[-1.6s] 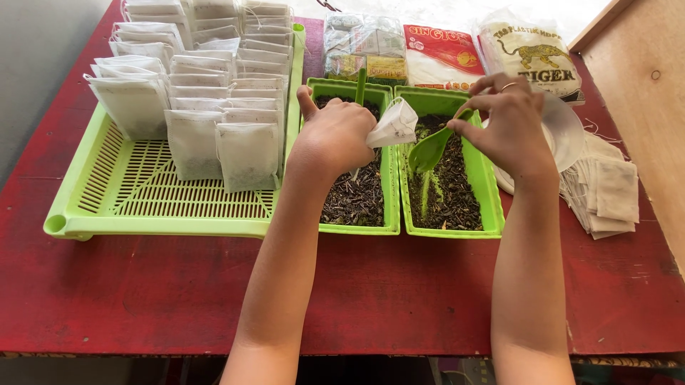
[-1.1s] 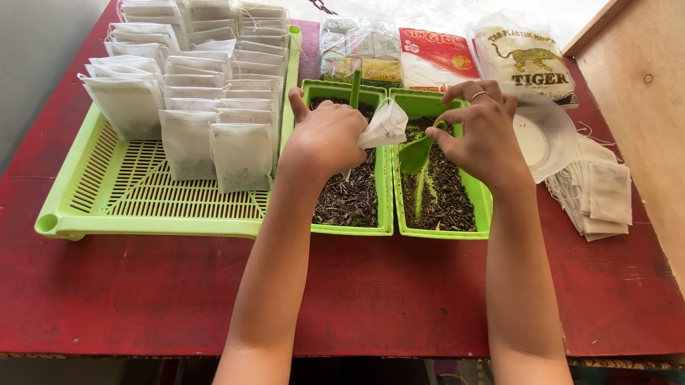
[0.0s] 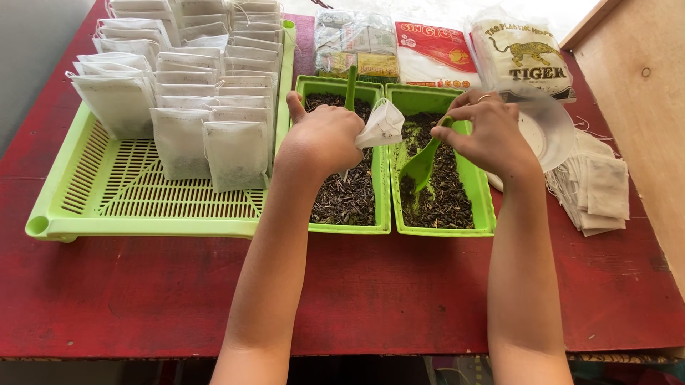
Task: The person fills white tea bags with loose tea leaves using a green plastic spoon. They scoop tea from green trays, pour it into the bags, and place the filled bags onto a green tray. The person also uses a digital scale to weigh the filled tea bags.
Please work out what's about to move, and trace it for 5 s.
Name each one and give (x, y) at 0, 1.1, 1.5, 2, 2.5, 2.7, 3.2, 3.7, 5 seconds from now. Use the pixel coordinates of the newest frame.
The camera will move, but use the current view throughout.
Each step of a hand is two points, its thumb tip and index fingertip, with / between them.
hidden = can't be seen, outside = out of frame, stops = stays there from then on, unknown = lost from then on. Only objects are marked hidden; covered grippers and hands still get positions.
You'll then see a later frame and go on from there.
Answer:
green plastic spoon: (427, 156) (452, 156) (467, 122) (454, 99) (493, 70) (454, 140) (440, 196) (438, 207) (438, 207)
white tea bag: (377, 129) (379, 134) (383, 150) (389, 134) (383, 117) (381, 116) (381, 117) (387, 120) (418, 97)
left hand: (353, 143)/(351, 146) (344, 151)/(351, 156) (356, 170)/(355, 164) (374, 159)/(364, 161) (381, 144)/(366, 139) (377, 143)/(363, 136) (375, 146)/(358, 138) (380, 149)/(364, 142) (404, 102)/(403, 103)
right hand: (437, 131)/(442, 135) (475, 118)/(473, 127) (508, 84)/(502, 101) (491, 85)/(490, 94) (558, 57)/(552, 66) (476, 107)/(494, 100) (451, 169)/(470, 188) (472, 147)/(482, 154) (402, 141)/(408, 138)

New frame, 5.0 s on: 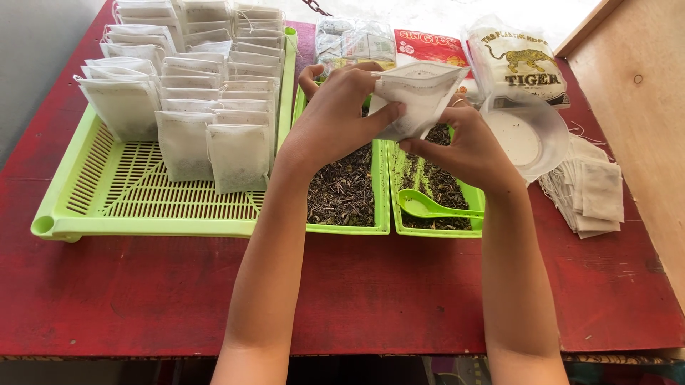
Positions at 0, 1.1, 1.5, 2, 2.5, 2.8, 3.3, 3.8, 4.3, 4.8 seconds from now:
white tea bag: (415, 101) (421, 116) (409, 122) (399, 120) (393, 117) (408, 110) (499, 99) (557, 108) (540, 115) (536, 107)
left hand: (402, 105)/(401, 107) (408, 141)/(398, 109) (398, 110)/(387, 124) (393, 97)/(390, 103) (383, 93)/(379, 99) (395, 84)/(395, 90) (491, 70)/(490, 79) (559, 79)/(555, 80) (542, 90)/(539, 90) (502, 88)/(504, 76)
right hand: (400, 143)/(406, 141) (428, 114)/(429, 112) (442, 104)/(435, 100) (431, 98)/(428, 91) (420, 95)/(424, 92) (437, 89)/(440, 87) (534, 83)/(541, 78) (596, 92)/(599, 89) (575, 107)/(577, 104) (586, 123)/(585, 115)

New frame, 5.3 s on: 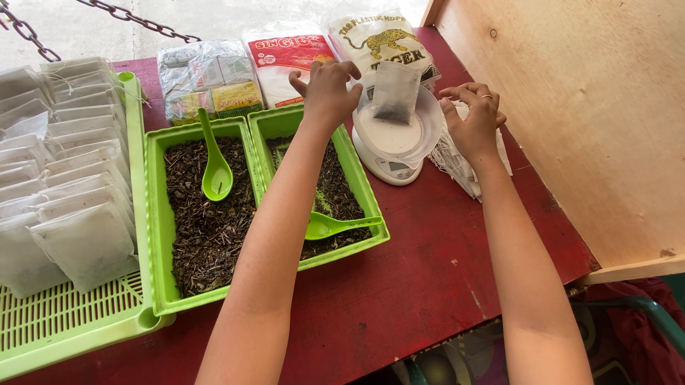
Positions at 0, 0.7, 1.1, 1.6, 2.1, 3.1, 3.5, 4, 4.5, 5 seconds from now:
white tea bag: (395, 93) (397, 93) (400, 93) (401, 80) (228, 85) outside outside stops
left hand: (357, 86)/(360, 80) (380, 77)/(375, 72) (385, 73)/(384, 72) (384, 66)/(382, 68) (188, 75)/(184, 75) outside outside (71, 153)/(73, 147) (384, 117)/(381, 117) (460, 151)/(459, 146)
right hand: (442, 101)/(438, 98) (427, 83)/(424, 80) (420, 79)/(423, 77) (424, 69)/(429, 69) (260, 61)/(263, 50) outside outside (119, 153)/(111, 151) (408, 103)/(402, 101) (493, 141)/(502, 139)

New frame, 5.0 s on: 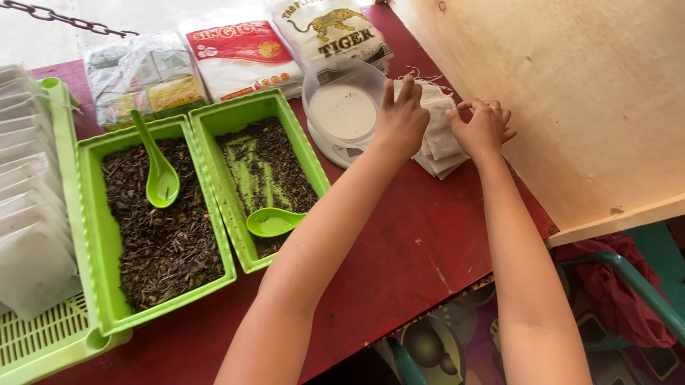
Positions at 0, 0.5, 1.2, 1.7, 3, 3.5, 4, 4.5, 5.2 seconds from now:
white tea bag: (441, 126) (441, 119) (412, 75) (211, 94) (149, 200) (147, 196) (149, 195) (152, 198) (139, 180)
left hand: (418, 127)/(417, 122) (418, 127)/(418, 119) (407, 88)/(388, 86) (170, 73)/(172, 75) (121, 167)/(130, 170) (123, 164)/(129, 163) (123, 163)/(130, 170) (146, 171)/(128, 167) (139, 166)/(89, 145)
right hand: (450, 114)/(459, 112) (458, 115)/(460, 116) (436, 60)/(435, 63) (230, 69)/(235, 67) (138, 166)/(155, 159) (144, 165)/(155, 163) (162, 167)/(154, 166) (138, 176)/(163, 168) (136, 158)/(143, 148)

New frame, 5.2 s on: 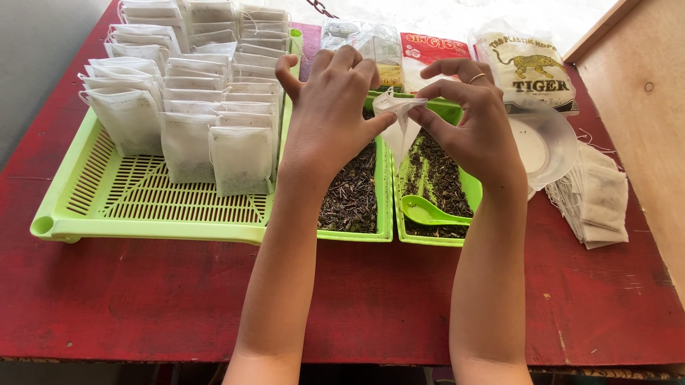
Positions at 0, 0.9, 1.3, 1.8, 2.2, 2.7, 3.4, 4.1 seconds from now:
green plastic spoon: (440, 216) (440, 216) (440, 216) (440, 216) (440, 216) (441, 217) (431, 162) (448, 134)
white tea bag: (398, 126) (391, 131) (392, 144) (405, 124) (386, 123) (386, 119) stops
left hand: (401, 116)/(374, 86) (401, 125)/(391, 110) (394, 116)/(390, 124) (426, 162)/(416, 108) (366, 129)/(377, 126) (383, 138)/(378, 109) (378, 130)/(376, 109) (376, 131)/(376, 112)
right hand: (410, 109)/(416, 103) (404, 118)/(408, 113) (399, 125)/(403, 117) (424, 118)/(434, 110) (432, 159)/(428, 130) (465, 233)/(466, 229) (444, 147)/(448, 148) (455, 126)/(464, 117)

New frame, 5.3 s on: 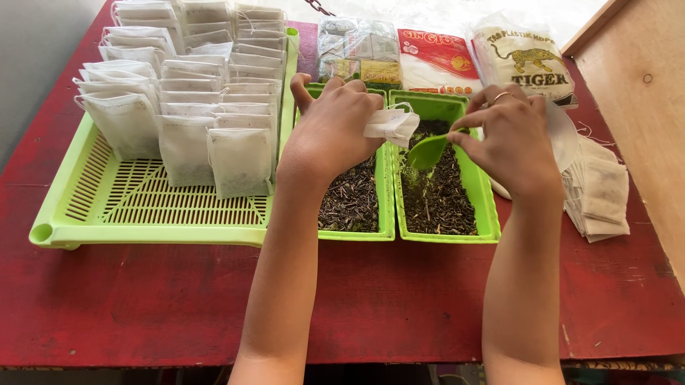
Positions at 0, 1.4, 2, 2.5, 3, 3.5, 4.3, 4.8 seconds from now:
green plastic spoon: (438, 144) (468, 151) (460, 115) (456, 89) (447, 166) (444, 183) stops
white tea bag: (391, 126) (382, 148) (385, 153) (383, 131) (379, 125) (380, 127) (401, 114) (418, 108)
left hand: (384, 138)/(378, 126) (365, 167)/(361, 155) (393, 180)/(365, 158) (402, 146)/(370, 143) (391, 140)/(358, 138) (393, 143)/(361, 137) (418, 128)/(389, 118) (393, 99)/(394, 96)
right hand: (447, 137)/(452, 131) (502, 106)/(504, 128) (510, 78)/(510, 102) (501, 89)/(493, 88) (456, 136)/(471, 134) (470, 178)/(484, 178) (421, 111)/(423, 104) (456, 91)/(458, 88)

